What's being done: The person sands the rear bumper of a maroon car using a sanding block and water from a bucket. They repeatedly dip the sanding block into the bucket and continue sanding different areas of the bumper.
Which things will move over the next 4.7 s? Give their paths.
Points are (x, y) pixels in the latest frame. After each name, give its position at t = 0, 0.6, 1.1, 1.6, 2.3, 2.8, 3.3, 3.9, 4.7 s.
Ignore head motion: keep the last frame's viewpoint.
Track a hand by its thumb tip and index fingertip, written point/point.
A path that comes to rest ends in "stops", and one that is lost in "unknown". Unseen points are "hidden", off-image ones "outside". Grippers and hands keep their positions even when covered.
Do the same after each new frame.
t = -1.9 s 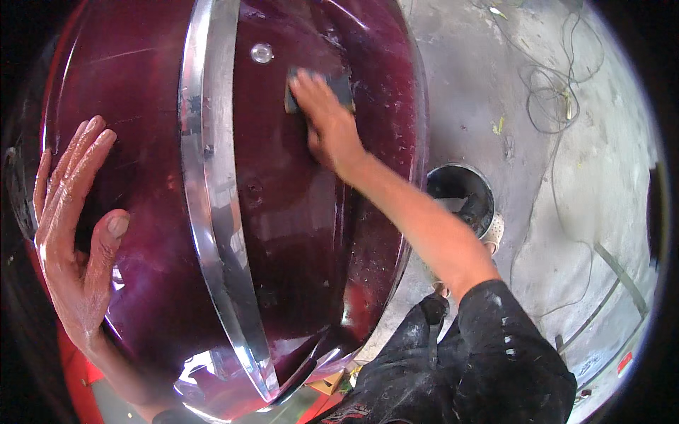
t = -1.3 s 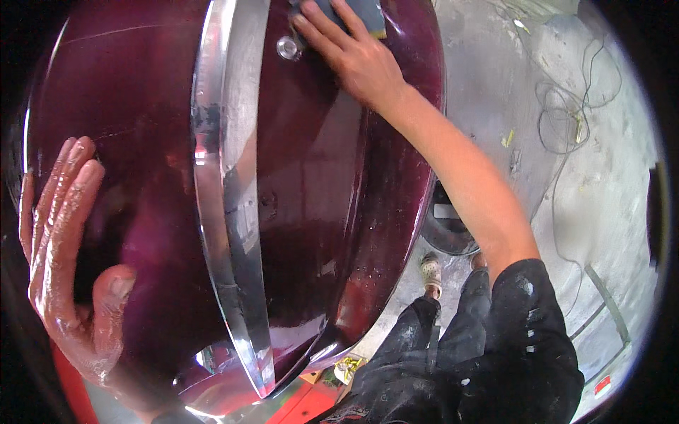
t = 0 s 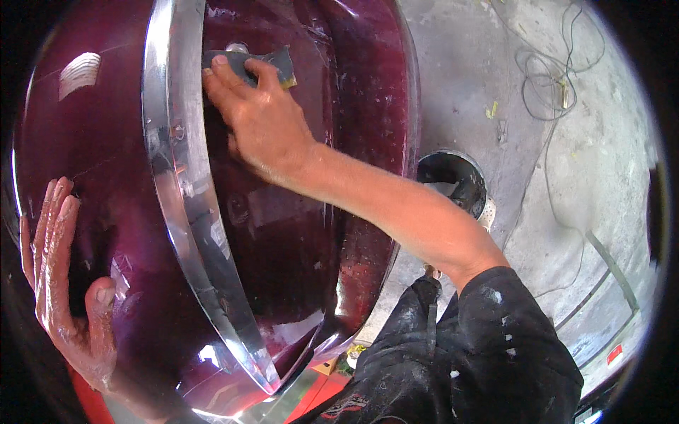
grey sanding block with yellow edge: (253, 68) (253, 94) (243, 33) (278, 28) (317, 120) (321, 128) (312, 48) (299, 84) (293, 57)
left hand: (102, 273)/(67, 198) (97, 270)/(65, 198) (96, 277)/(59, 194) (92, 280)/(56, 207) (92, 272)/(60, 198) (92, 276)/(62, 199) (91, 277)/(59, 197) (97, 282)/(64, 200) unknown
right hand: (232, 116)/(207, 72) (231, 133)/(206, 92) (211, 77)/(197, 40) (254, 60)/(225, 33) (307, 119)/(294, 79) (321, 141)/(301, 102) (309, 88)/(290, 53) (292, 122)/(263, 73) (282, 106)/(257, 62)

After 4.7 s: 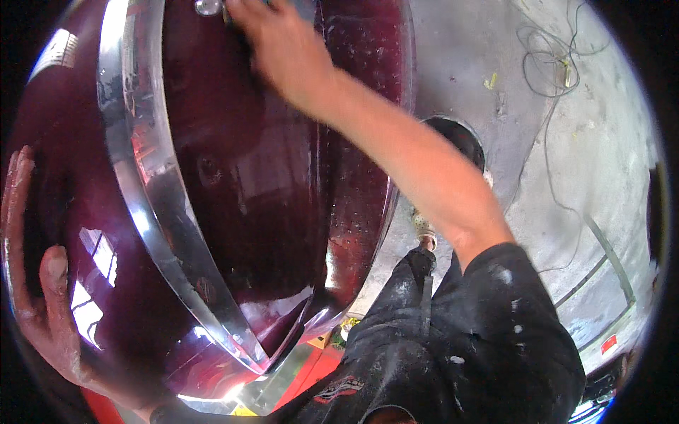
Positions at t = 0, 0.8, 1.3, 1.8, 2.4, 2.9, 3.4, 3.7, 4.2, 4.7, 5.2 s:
grey sanding block with yellow edge: (276, 10) (294, 10) (534, 168) (550, 232) (525, 196) (570, 174) (478, 157) (447, 141) (442, 140) (435, 124) (431, 123)
right hand: (263, 61)/(237, 16) (292, 35)/outside (531, 169)/(529, 164) (548, 237)/(552, 235) (521, 196)/(528, 193) (573, 178)/(570, 170) (487, 169)/(483, 159) (457, 147)/(448, 144) (448, 138)/(434, 133) (438, 127)/(436, 120) (436, 127)/(433, 120)

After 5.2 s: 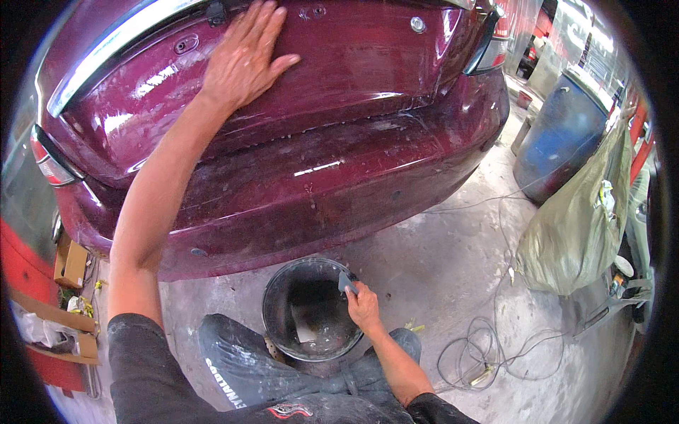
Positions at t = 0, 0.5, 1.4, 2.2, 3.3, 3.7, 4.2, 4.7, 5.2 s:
grey sanding block with yellow edge: (347, 283) (351, 286) (362, 76) (262, 38) (243, 44) (223, 53) (328, 20) (379, 24) (437, 22)
left hand: (294, 50)/(285, 9) (282, 45)/(262, 3) (122, 120)/(104, 99) (121, 121)/(105, 100) (118, 125)/(103, 102) stops
right hand: (347, 289)/(351, 284) (350, 290)/(356, 287) (347, 89)/(347, 82) (290, 31)/(260, 8) (271, 37)/(237, 20) (254, 39)/(225, 18) (358, 30)/outside (402, 38)/(396, 7) (448, 34)/(447, 9)

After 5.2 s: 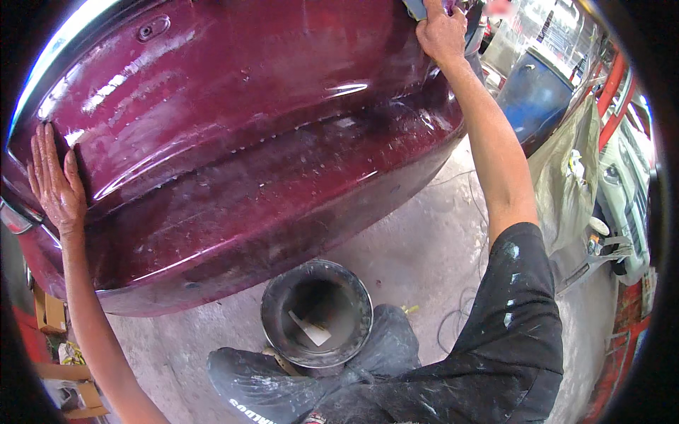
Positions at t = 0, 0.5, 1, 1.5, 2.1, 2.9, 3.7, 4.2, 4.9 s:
grey sanding block with yellow edge: (420, 7) (413, 31) (411, 52) (408, 33) (415, 27) (352, 31) (400, 54) (366, 79) (398, 49)
right hand: (431, 20)/outside (422, 41)/(426, 15) (418, 65)/(420, 37) (416, 52)/(416, 23) (418, 45)/(418, 18) (364, 48)/(373, 18) (398, 66)/(410, 46) (374, 93)/(389, 74) (400, 68)/(411, 43)

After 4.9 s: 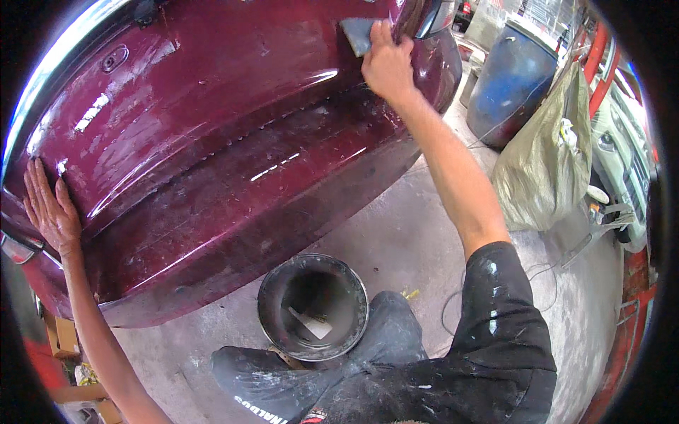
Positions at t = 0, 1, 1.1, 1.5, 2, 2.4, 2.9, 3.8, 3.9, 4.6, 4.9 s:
grey sanding block with yellow edge: (362, 35) (347, 5) (292, 8) (280, 7) (244, 67) (224, 69) (219, 17) (219, 35) (211, 38) (219, 8) (142, 66)
right hand: (366, 53)/(374, 27) (350, 19)/outside (314, 20)/outside (300, 24)/outside (259, 69)/(242, 34) (240, 75)/(213, 41) (239, 32)/outside (221, 47)/(193, 24) (226, 45)/(201, 22) (225, 24)/outside (161, 57)/(131, 40)

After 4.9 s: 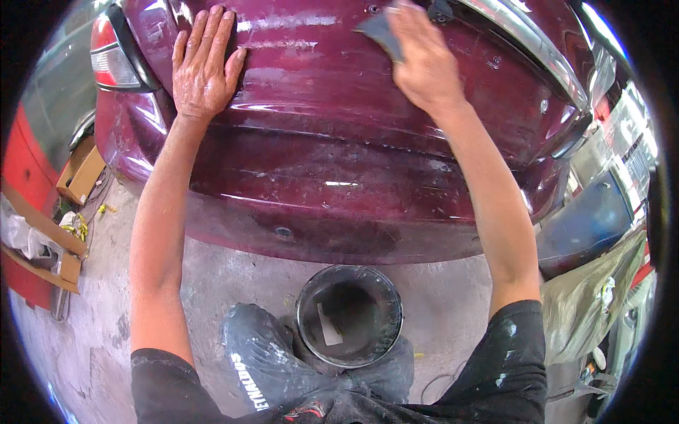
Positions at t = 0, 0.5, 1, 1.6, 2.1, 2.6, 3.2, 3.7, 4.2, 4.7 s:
grey sanding block with yellow edge: (384, 34) (367, 16) (337, 65) (386, 105) (454, 149) (470, 147) (360, 134) (490, 146) (458, 132) (507, 126)
left hand: (242, 45)/(235, 9) (241, 48)/(233, 13) (241, 47)/(234, 13) (277, 13)/outside (376, 61)/(361, 9) (244, 96)/(232, 60) (255, 121)/(269, 92) (258, 123)/(273, 96) (240, 123)/(258, 93) (244, 124)/(262, 95)
right hand: (402, 41)/(392, 7) (380, 33)/outside (359, 79)/(348, 42) (407, 122)/(390, 86) (450, 152)/(442, 141) (475, 147)/(462, 138) (380, 153)/(363, 119) (480, 159)/(481, 144) (455, 155)/(462, 135) (501, 134)/(507, 130)

